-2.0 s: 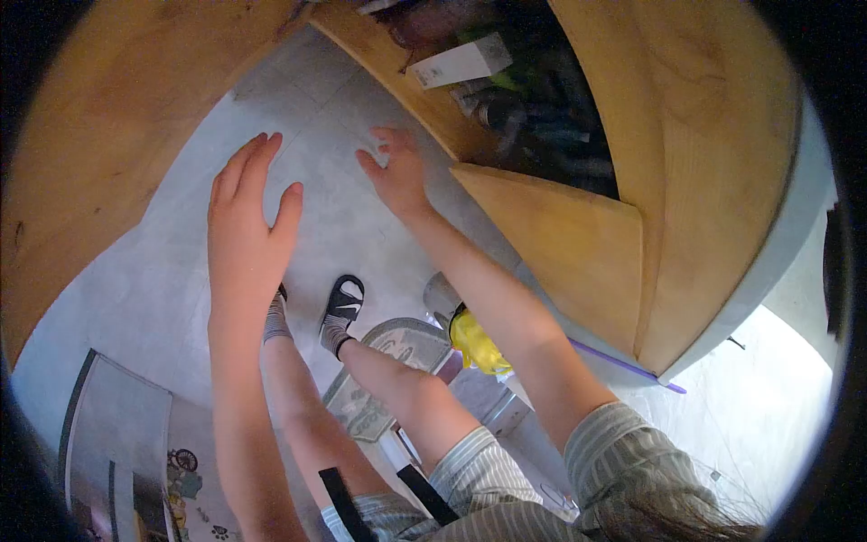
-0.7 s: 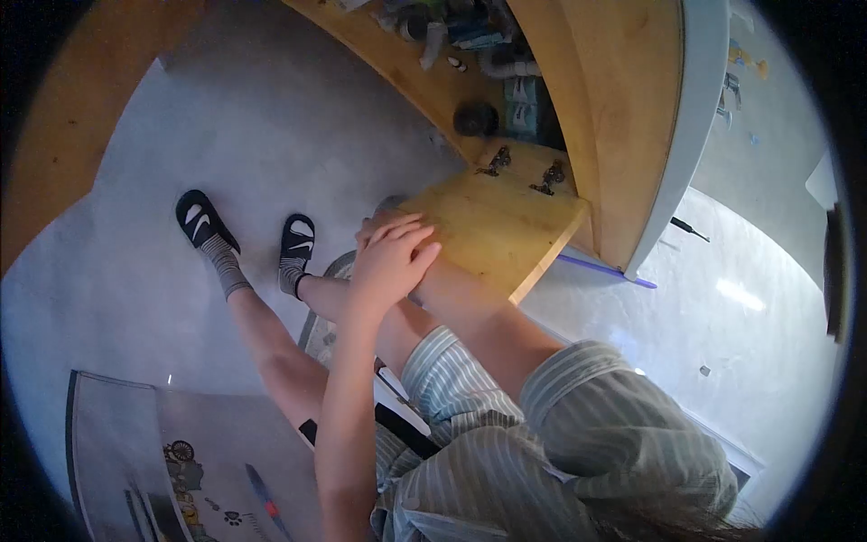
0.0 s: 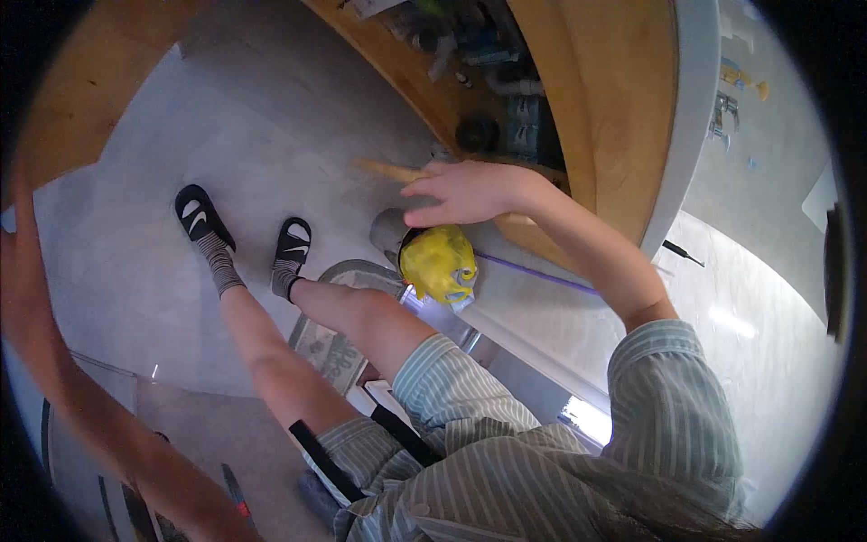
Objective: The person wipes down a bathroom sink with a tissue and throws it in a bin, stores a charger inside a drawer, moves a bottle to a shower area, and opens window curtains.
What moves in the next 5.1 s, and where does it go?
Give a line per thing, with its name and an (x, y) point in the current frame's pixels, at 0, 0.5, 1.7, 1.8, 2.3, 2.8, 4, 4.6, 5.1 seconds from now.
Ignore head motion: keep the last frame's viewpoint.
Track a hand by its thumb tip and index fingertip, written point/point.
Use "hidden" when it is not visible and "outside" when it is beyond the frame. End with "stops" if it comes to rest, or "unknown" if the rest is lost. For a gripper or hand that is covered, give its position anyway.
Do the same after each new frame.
wooden cabinet door: (494, 210) (551, 213) (657, 243) (662, 247) hidden hidden hidden hidden hidden
wooden cabinet door: (92, 88) (362, 20) hidden hidden hidden hidden hidden hidden hidden
white tissue: hidden hidden hidden hidden hidden hidden (705, 147) (724, 148) (729, 181)
left hand: (74, 165)/(53, 118) (447, 183)/(465, 130) (713, 290)/(697, 221) (720, 299)/(711, 228) (818, 213)/(812, 183) unknown
right hand: (412, 225)/(408, 194) (458, 204)/(464, 172) (616, 251)/(623, 196) (627, 279)/(638, 223) (741, 295)/(738, 272) (777, 207)/(771, 186) (701, 147)/(696, 130) (713, 140)/(712, 124) (705, 161)/(705, 154)

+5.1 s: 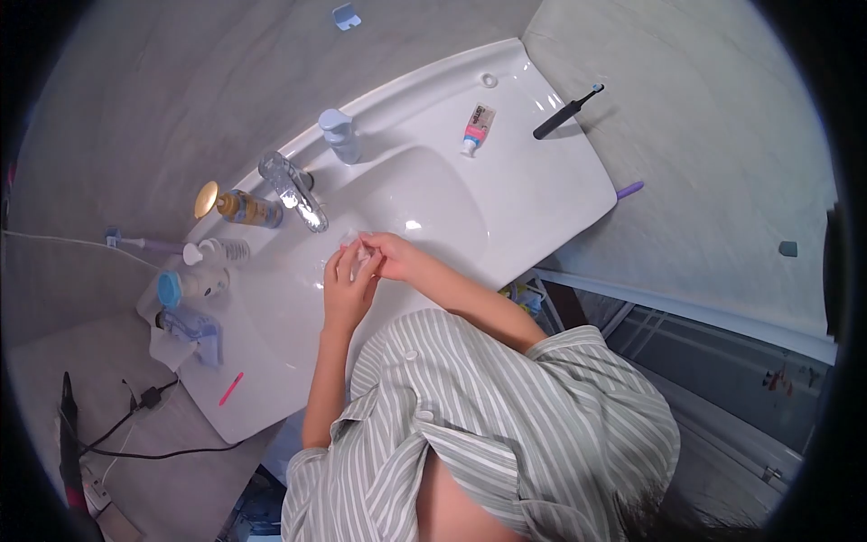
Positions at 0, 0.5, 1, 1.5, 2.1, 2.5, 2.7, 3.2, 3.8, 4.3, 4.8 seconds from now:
white tissue: (359, 249) (383, 258) (370, 270) (388, 273) (421, 269) (420, 276) (421, 274) (424, 287) (443, 292) (474, 287) (483, 310)
left hand: (369, 273)/(379, 255) (374, 280)/(355, 258) (386, 276)/(357, 253) (396, 276)/(387, 268) (383, 264)/(382, 261) (412, 265)/(410, 260) (413, 275)/(410, 259) (430, 303)/(423, 298) (428, 292)/(426, 291) (424, 302)/(418, 281) (468, 318)/(461, 311)
right hand: (360, 235)/(353, 237) (390, 224)/(385, 229) (372, 257)/(380, 272) (385, 253)/(383, 264) (452, 265)/(447, 258) (427, 282)/(426, 264) (422, 283)/(425, 273) (430, 264)/(425, 270) (436, 284)/(430, 283) (472, 262)/(461, 263) (485, 284)/(477, 291)

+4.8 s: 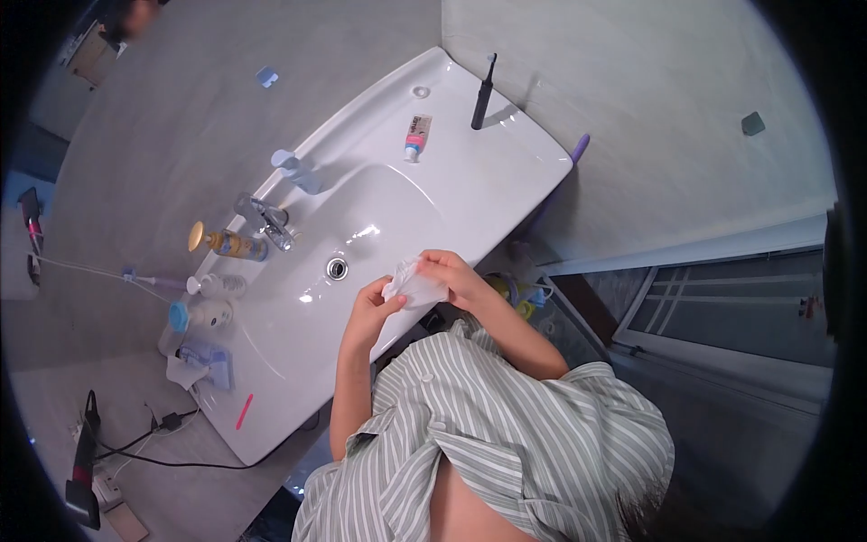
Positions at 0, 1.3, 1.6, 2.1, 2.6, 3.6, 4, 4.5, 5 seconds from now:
white tissue: (417, 283) (528, 143) (515, 176) (532, 151) (481, 135) (484, 137) (524, 146) (521, 151) (505, 146)
black electric toothbrush: (484, 96) (484, 96) (484, 96) (463, 92) (403, 88) (442, 76) stops
small pink toothpaste tube: (417, 137) (417, 137) (417, 137) (417, 137) (417, 137) (417, 137) (417, 137) (380, 147) (342, 192)
left hand: (408, 295)/(403, 291) (411, 238)/(413, 236) (437, 191)/(434, 179) (480, 109)/(471, 101) (429, 96)/(422, 90) (452, 106)/(422, 76) (421, 150)/(408, 129) (382, 150)/(385, 135) (345, 191)/(339, 183)
right hand: (419, 261)/(415, 270) (507, 166)/(515, 151) (501, 201)/(501, 184) (507, 171)/(518, 157) (458, 163)/(461, 147) (449, 158)/(460, 143) (499, 162)/(502, 153) (491, 169)/(498, 159) (476, 161)/(488, 147)

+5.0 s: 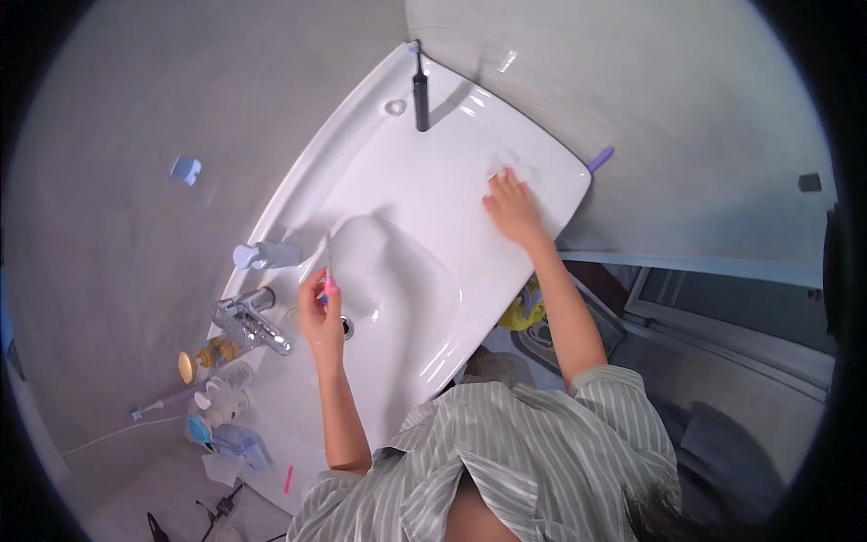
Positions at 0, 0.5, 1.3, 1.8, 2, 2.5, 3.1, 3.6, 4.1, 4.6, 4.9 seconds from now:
white tissue: (512, 172) (488, 152) (368, 179) (527, 175) (482, 210) (457, 204) (487, 232) (457, 277) (345, 280) (391, 367) (302, 423)
small pink toothpaste tube: (328, 274) (338, 255) (339, 222) (374, 162) (367, 167) stops
left hand: (333, 286)/(323, 273) (340, 275)/(333, 260) (339, 236)/(330, 225) (377, 184)/(370, 175) (398, 229)/(394, 220) (448, 331)/(445, 323) (417, 358)/(411, 352) (396, 387)/(388, 380) (358, 424)/(350, 419) (335, 447)/(327, 443) (330, 474)/(321, 471)
right hand: (480, 198)/(490, 175) (459, 183)/(467, 163) (359, 220)/(356, 199) (498, 207)/(502, 189) (472, 251)/(465, 227) (451, 241)/(447, 217) (497, 260)/(481, 245) (455, 278)/(460, 275) (348, 283)/(348, 279) (378, 367)/(392, 365) (310, 421)/(302, 423)

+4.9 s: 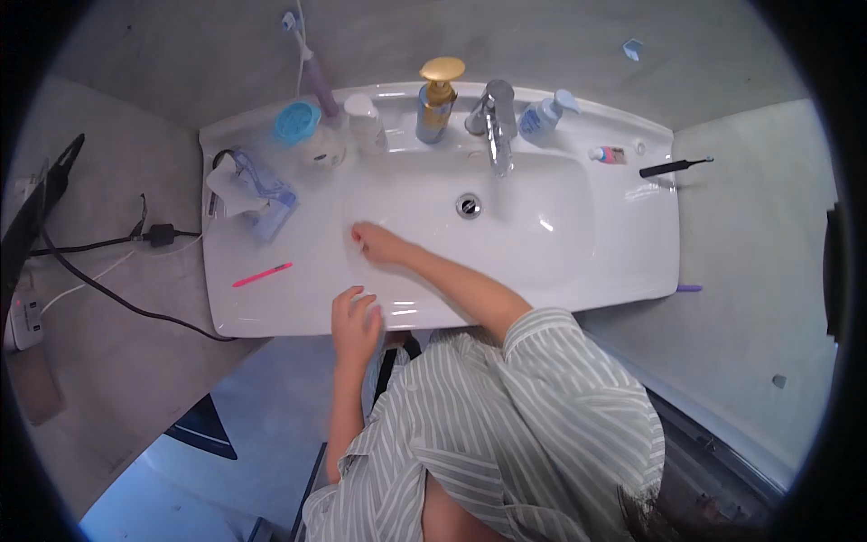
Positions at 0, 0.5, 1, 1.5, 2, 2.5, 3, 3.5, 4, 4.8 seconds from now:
white tissue: (356, 238) (458, 253) (486, 249) (500, 284) (625, 355) (570, 361) (549, 338) (546, 343) hidden hidden
left hand: (375, 309)/(371, 298) (362, 305)/(360, 295) (414, 293)/(417, 281) (443, 301)/(451, 288) (544, 353)/(550, 345) (552, 369)/(557, 363) (532, 362)/(536, 358) (540, 356)/(544, 352) (527, 359)/(531, 354) (380, 530)/(360, 529)
right hand: (367, 246)/(356, 240) (461, 253)/(461, 252) (482, 255)/(480, 238) (507, 283)/(510, 268) (618, 364)/(625, 353) (569, 362)/(570, 362) (550, 339)/(548, 342) (548, 345)/(545, 348) (538, 361)/(540, 359) (440, 522)/(408, 506)

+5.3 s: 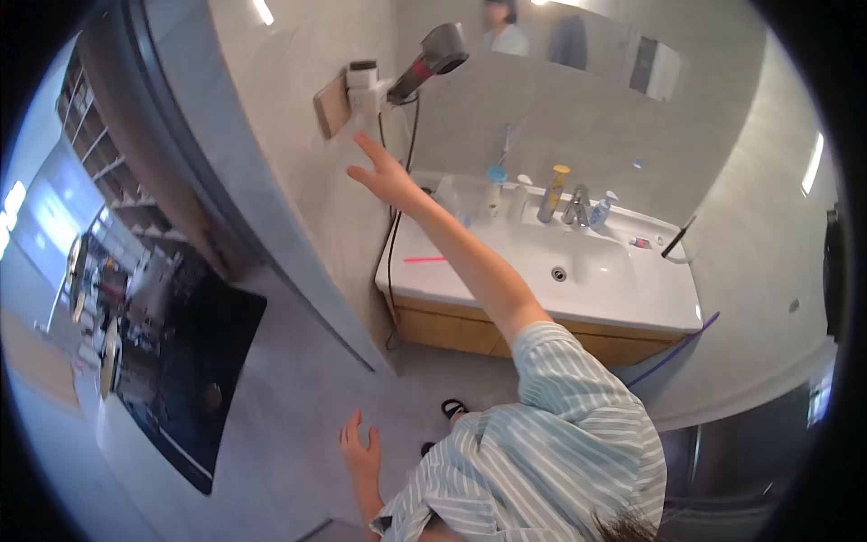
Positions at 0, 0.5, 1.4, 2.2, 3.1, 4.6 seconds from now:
left hand: (373, 431)/(358, 414) (282, 311)/(268, 290) (163, 469)/(165, 465) (127, 536)/(129, 538) unknown
right hand: (346, 172)/(355, 135) (275, 254)/(258, 229) (159, 445)/(152, 446) (119, 531)/(121, 535) unknown

